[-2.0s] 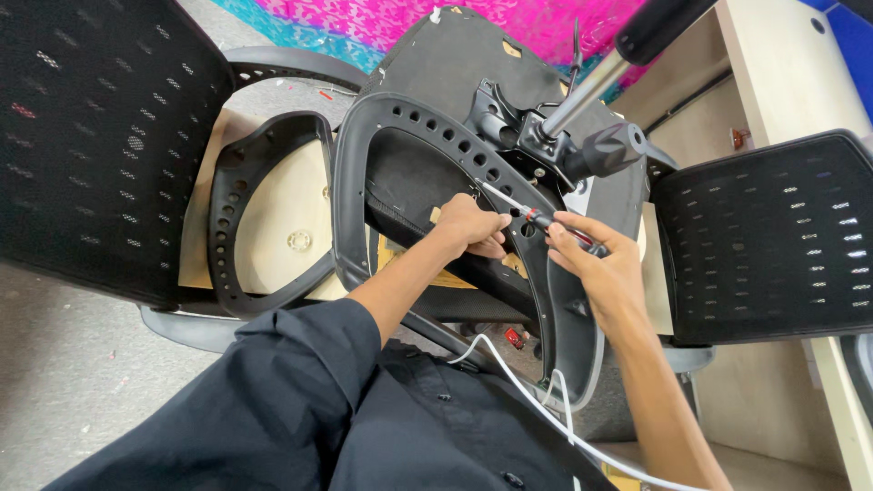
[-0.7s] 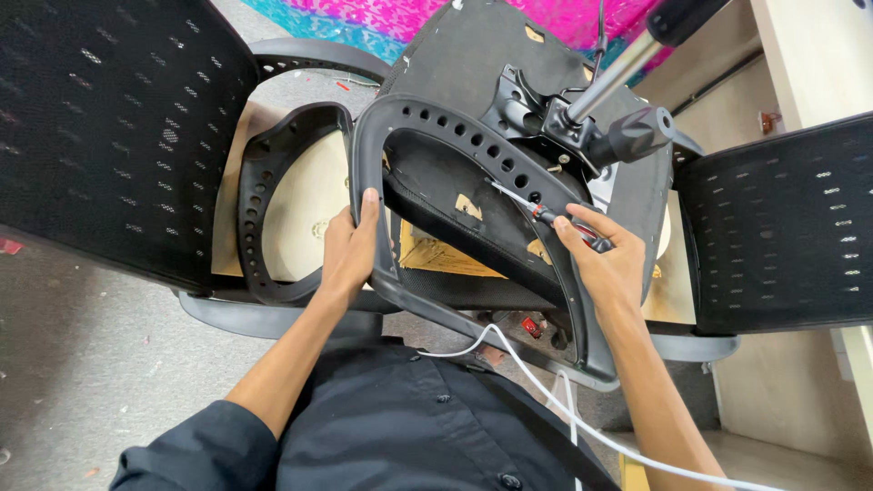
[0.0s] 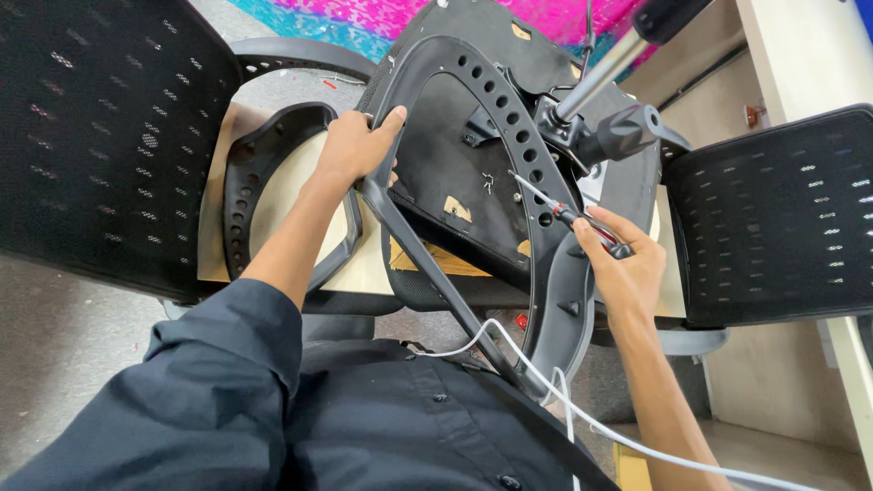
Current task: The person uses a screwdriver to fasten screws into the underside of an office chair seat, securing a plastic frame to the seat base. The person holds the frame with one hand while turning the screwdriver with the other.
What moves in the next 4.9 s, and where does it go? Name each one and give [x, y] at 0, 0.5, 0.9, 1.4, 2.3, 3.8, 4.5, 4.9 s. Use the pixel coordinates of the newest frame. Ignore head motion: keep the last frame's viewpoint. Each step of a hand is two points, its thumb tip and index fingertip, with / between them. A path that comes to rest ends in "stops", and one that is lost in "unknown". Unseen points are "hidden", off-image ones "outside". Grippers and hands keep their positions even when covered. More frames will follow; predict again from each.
red and black screwdriver: [566, 214] [564, 218] [565, 220] [563, 218] [565, 218] [539, 221] stops
left hand: [404, 113]/[387, 148] [408, 124]/[382, 95] [471, 174]/[473, 165] [484, 177]/[486, 167] [459, 157]/[459, 160] [455, 185]/[474, 151] stops
right hand: [578, 225]/[590, 212] [573, 235]/[586, 221] [571, 233]/[587, 219] [569, 236]/[585, 219] [570, 235]/[584, 220] [556, 234]/[565, 214] [560, 225]/[557, 216] [565, 216]/[555, 216]

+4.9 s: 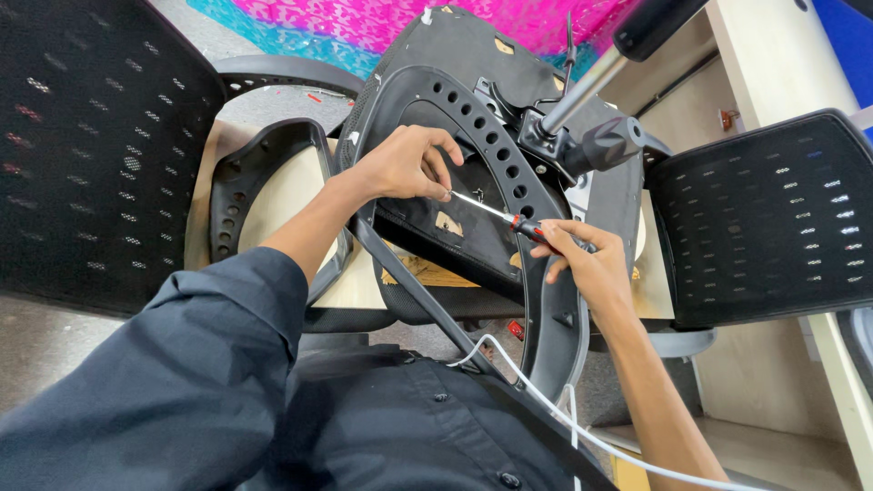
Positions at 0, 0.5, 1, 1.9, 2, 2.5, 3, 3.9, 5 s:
red and black screwdriver: [525, 225] [526, 221] [525, 223] [541, 213] [551, 209] [557, 206] [552, 203] [552, 178] [550, 171]
small screw: [452, 192] [452, 186] [452, 189] [474, 163] [488, 153] [492, 150] stops
left hand: [441, 196]/[453, 164] [444, 192]/[453, 158] [442, 194]/[452, 164] [444, 178]/[450, 168] [449, 166]/[449, 166] [470, 127]/[475, 145] stops
right hand: [550, 226]/[540, 226] [551, 221]/[541, 227] [542, 233]/[538, 223] [556, 230]/[559, 214] [563, 226]/[566, 210] [563, 221]/[571, 208] [559, 220]/[571, 206] [562, 194]/[574, 174] [560, 189]/[568, 161]

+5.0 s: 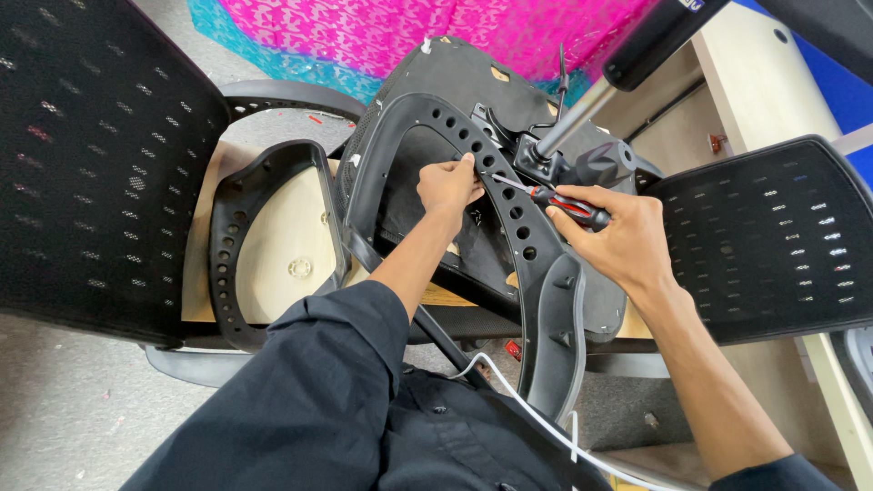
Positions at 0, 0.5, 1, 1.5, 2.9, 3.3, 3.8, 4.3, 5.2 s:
red and black screwdriver: [543, 196] [542, 192] [545, 185] [544, 187] [534, 149] [523, 132] [520, 134] [523, 143] [555, 160]
left hand: [468, 154]/[476, 168] [470, 154]/[476, 167] [470, 153]/[476, 166] [469, 153]/[478, 167] [472, 170]/[475, 162] [485, 179]/[479, 166] [485, 180]/[479, 171] [485, 180]/[479, 169] [470, 176]/[467, 165]
right hand: [553, 214]/[560, 187] [557, 208]/[553, 185] [568, 207]/[558, 183] [566, 207]/[555, 186] [552, 145]/[554, 131] [529, 117]/[534, 113] [525, 126]/[538, 106] [525, 131]/[539, 115] [576, 148]/[582, 140]

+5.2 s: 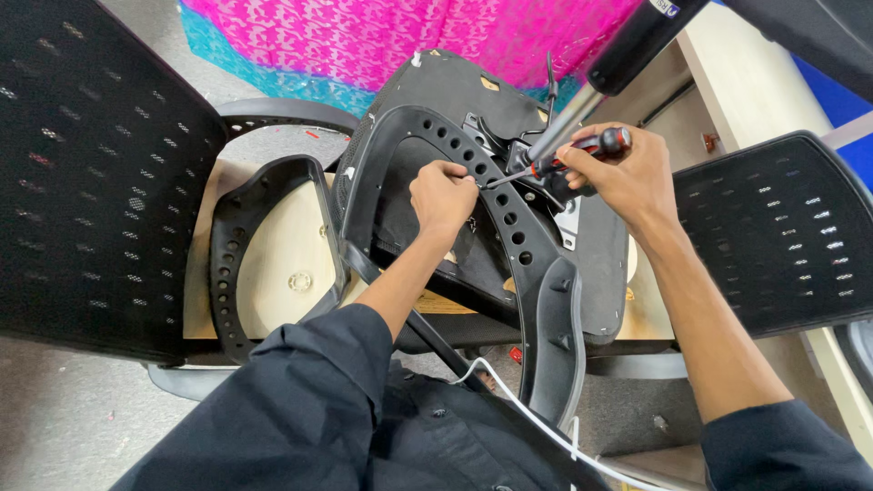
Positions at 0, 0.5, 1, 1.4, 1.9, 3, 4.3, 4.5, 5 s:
red and black screwdriver: [546, 165] [556, 183] [559, 214] [551, 236] [555, 236] [566, 197] [529, 195] stops
left hand: [463, 184]/[461, 173] [476, 201]/[479, 194] [468, 180]/[472, 171] [477, 181]/[478, 175] [475, 180]/[476, 172] [473, 184]/[453, 175] [465, 168]/[471, 175] stops
right hand: [566, 153]/[571, 145] [581, 169]/[586, 162] [589, 208]/[595, 202] [581, 230]/[585, 226] [584, 232]/[588, 227] [596, 194]/[605, 187] [522, 199]/[537, 180] stops

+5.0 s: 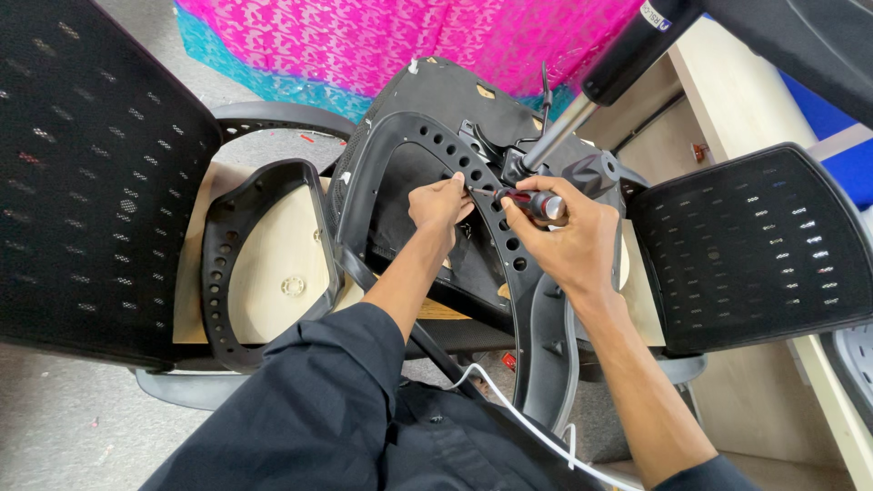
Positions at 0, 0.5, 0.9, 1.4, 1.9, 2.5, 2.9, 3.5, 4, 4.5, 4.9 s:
red and black screwdriver: [517, 199] [520, 197] [512, 200] [520, 204] [493, 215] [479, 211] [479, 206] [481, 205] [486, 210] stops
black plastic armrest frame with holes: [496, 209] [497, 208] [497, 209] [499, 208] [487, 200] [471, 203] stops
left hand: [458, 174]/[464, 182] [458, 175]/[465, 182] [458, 175]/[465, 182] [465, 191]/[455, 182] [490, 227]/[486, 197] [467, 235]/[477, 192] [465, 220]/[474, 178] [462, 228]/[479, 183] [468, 221]/[473, 192] [464, 230]/[479, 188] [469, 225]/[478, 191]
right hand: [508, 203]/[521, 183] [509, 200]/[522, 182] [497, 199]/[518, 184] [503, 194]/[534, 201] [474, 208]/[499, 212] [469, 232]/[481, 192] [465, 215]/[485, 204] [466, 220]/[483, 183] [462, 216]/[500, 208] [470, 220]/[491, 191] [467, 216]/[503, 207]

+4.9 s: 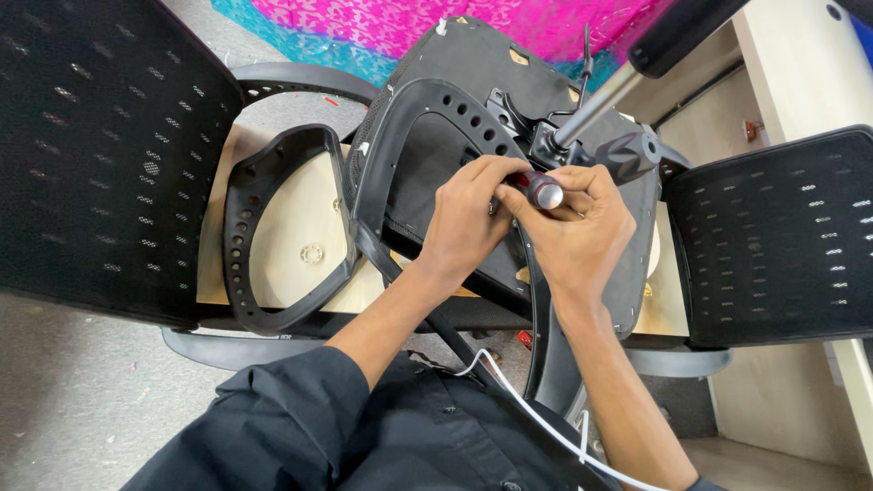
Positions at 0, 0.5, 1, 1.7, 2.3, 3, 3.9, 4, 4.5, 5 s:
red and black screwdriver: [532, 184] [550, 173] [555, 165] [555, 168] [545, 161] [538, 153] [533, 151] [534, 157] [531, 171] [532, 166]
black plastic armrest frame with holes: [511, 169] [522, 183] [524, 184] [527, 181] [526, 181] [525, 182] [525, 183] [524, 184] [523, 181] [518, 180]
left hand: [508, 200]/[522, 163] [502, 190]/[525, 147] [486, 135]/[491, 150] [488, 132]/[492, 147] [487, 133]/[491, 148] [488, 130]/[492, 146] [487, 132]/[491, 148] [486, 132]/[490, 149] [485, 138]/[490, 156] [480, 140]/[487, 159]
right hand: [508, 190]/[549, 182] [536, 185]/[565, 169] [540, 178]/[561, 152] [547, 197]/[557, 147] [553, 157]/[574, 186] [522, 162]/[533, 137] [510, 168]/[515, 136] [511, 173]/[527, 140] [504, 168]/[533, 163] [508, 157]/[545, 162]

